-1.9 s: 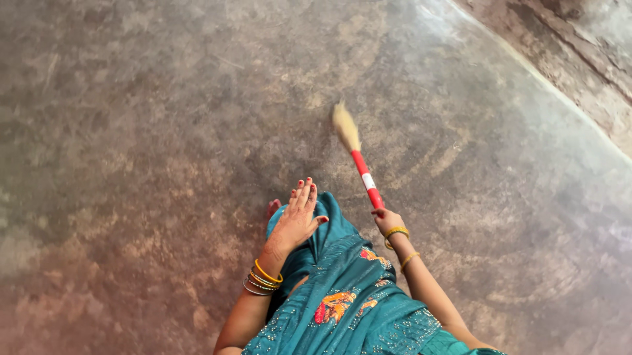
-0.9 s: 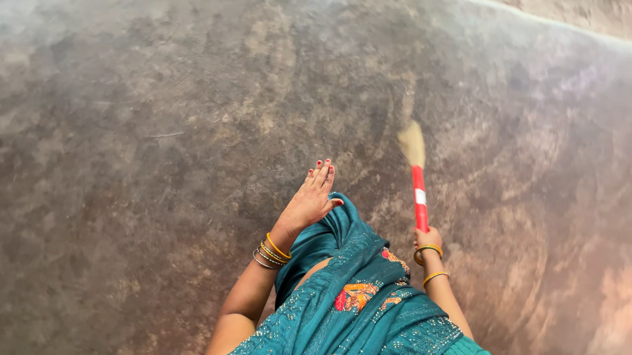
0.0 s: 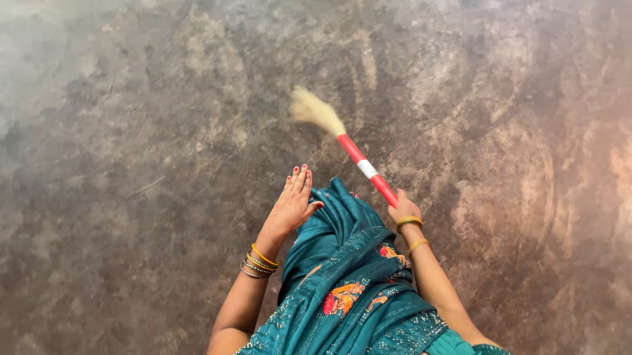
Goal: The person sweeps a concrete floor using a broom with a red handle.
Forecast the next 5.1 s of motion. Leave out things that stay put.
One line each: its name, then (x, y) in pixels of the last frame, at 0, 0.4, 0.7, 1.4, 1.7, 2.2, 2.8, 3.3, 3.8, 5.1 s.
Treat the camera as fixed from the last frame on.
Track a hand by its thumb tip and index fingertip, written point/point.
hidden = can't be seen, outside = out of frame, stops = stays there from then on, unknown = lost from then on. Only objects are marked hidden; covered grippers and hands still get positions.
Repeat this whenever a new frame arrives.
grass broom with red handle: (349, 146) (459, 152) (447, 134) (425, 54) (493, 68) (384, 51) (372, 3) (447, 25) outside outside
left hand: (323, 203)/(308, 171) (347, 176)/(332, 144) (369, 138)/(353, 109) (411, 89)/(395, 60) (400, 71)/(388, 41) (358, 25)/outside (340, 11)/outside outside outside outside
right hand: (389, 205)/(399, 187) (444, 186)/(448, 194) (433, 162)/(446, 166) (449, 111)/(460, 99) (478, 101)/(484, 108) (392, 94)/(400, 85) (395, 61)/(406, 53) (438, 50)/(447, 58) (416, 17)/(416, 13) outside

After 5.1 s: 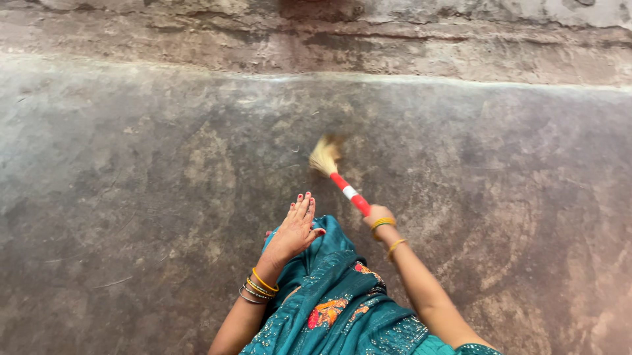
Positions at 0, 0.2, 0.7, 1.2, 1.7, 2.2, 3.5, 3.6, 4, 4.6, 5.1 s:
grass broom with red handle: (340, 181) (349, 164) (352, 181) (263, 131) (329, 117) (220, 71) (230, 220) (231, 206) (207, 144) (199, 320) (169, 241)
left hand: (324, 231)/(311, 199) (312, 223)/(299, 192) (271, 183)/(258, 154) (234, 174)/(214, 152) (221, 142)/(197, 128) (223, 99)/(192, 98) (234, 170)/(205, 189) (237, 185)/(208, 205) (233, 241)/(201, 262) (217, 283)/(192, 313) (165, 301)/(148, 337)
right hand: (365, 216)/(368, 212) (386, 212)/(391, 205) (357, 220)/(365, 218) (298, 167)/(306, 163) (332, 139)/(336, 140) (266, 84)/(274, 83) (254, 176)/(254, 166) (259, 165)/(261, 159) (235, 149)/(243, 144) (222, 256)/(221, 246) (189, 201)/(187, 190)

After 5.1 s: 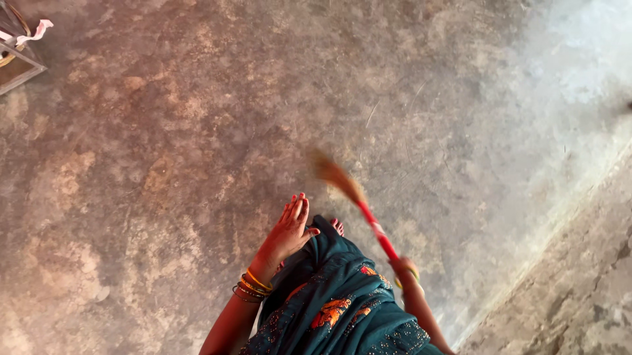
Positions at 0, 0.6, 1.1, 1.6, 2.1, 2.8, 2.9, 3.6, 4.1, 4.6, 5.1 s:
grass broom with red handle: (366, 213) (400, 153) (336, 167) (435, 170) (329, 112) (372, 110) (393, 108) (309, 47) (361, 51) (403, 18) (346, 23)
left hand: (320, 232)/(305, 198) (347, 200)/(331, 166) (358, 195)/(339, 165) (363, 184)/(346, 153) (344, 148)/(328, 119) (313, 92)/(302, 63) (312, 87)/(302, 57) (332, 42)/(319, 17) (354, 1)/outside outside outside
right hand: (385, 257)/(395, 261) (391, 204)/(396, 213) (369, 197)/(379, 194) (425, 192)/(426, 200) (352, 157)/(360, 161) (382, 145)/(386, 155) (393, 137)/(395, 148) (342, 76)/(347, 75) (387, 77)/(394, 78) (405, 48)/(407, 60) (375, 40)/(381, 43)

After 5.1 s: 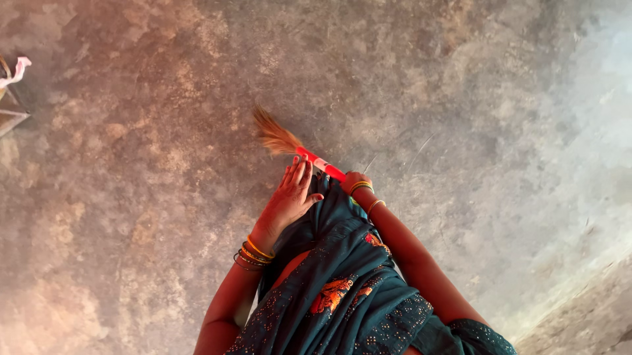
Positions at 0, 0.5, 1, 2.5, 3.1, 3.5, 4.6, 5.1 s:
grass broom with red handle: (307, 156) (415, 166) (373, 95) (356, 15) outside (487, 1) outside outside
left hand: (324, 197)/(309, 160) (334, 187)/(324, 147) (342, 142)/(336, 101) (332, 18)/outside outside outside outside outside
right hand: (339, 182)/(348, 178) (408, 196)/(405, 207) (370, 155)/(375, 166) (364, 71)/(376, 79) (391, 29)/(398, 35) (467, 31)/(463, 47) (434, 22)/(435, 34) outside

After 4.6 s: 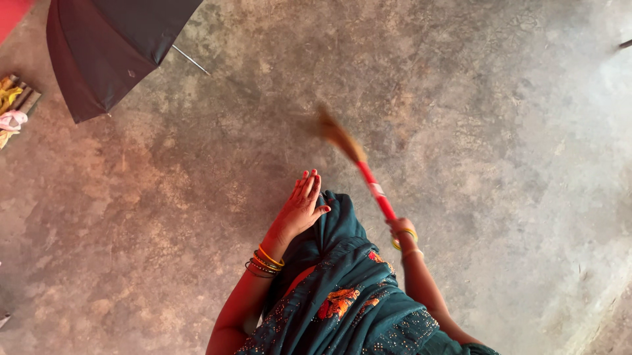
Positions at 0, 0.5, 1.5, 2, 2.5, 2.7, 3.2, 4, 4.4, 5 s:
grass broom with red handle: (365, 172) (411, 146) (332, 112) (378, 73) (295, 40) (321, 39) (452, 56) (358, 0) (441, 46) outside
left hand: (331, 209)/(317, 174) (324, 182)/(316, 145) (292, 101)/(291, 64) (295, 88)/(298, 53) (322, 31)/outside (338, 14)/outside outside outside outside outside
right hand: (383, 217)/(387, 223) (394, 184)/(396, 192) (337, 158)/(348, 165) (354, 117)/(358, 127) (329, 75)/(345, 67) (348, 76)/(361, 82) (424, 83)/(424, 98) (384, 37)/(392, 43) (429, 80)/(428, 91) (423, 12)/(428, 26)

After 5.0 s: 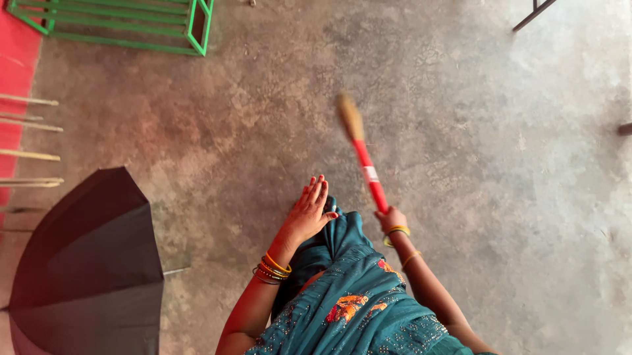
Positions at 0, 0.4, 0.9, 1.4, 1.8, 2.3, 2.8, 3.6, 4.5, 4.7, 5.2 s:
grass broom with red handle: (362, 155) (280, 165) (378, 152) (386, 118) (328, 117) (453, 130) (437, 70) (437, 80) (382, 9) (368, 10) (465, 33)
left hand: (338, 216)/(324, 180) (316, 174)/(306, 139) (303, 149)/(299, 114) (320, 144)/(321, 111) (361, 117)/(361, 84) (406, 96)/(408, 64) (417, 89)/(417, 58) (423, 69)/(418, 40) outside outside outside
right hand: (373, 210)/(382, 214) (321, 187)/(331, 184) (374, 190)/(382, 201) (371, 166)/(380, 174) (362, 149)/(370, 153) (445, 164)/(447, 177) (428, 126)/(437, 133) (442, 116)/(440, 125) (404, 52)/(410, 56) (396, 42)/(400, 44) (449, 59)/(451, 70)

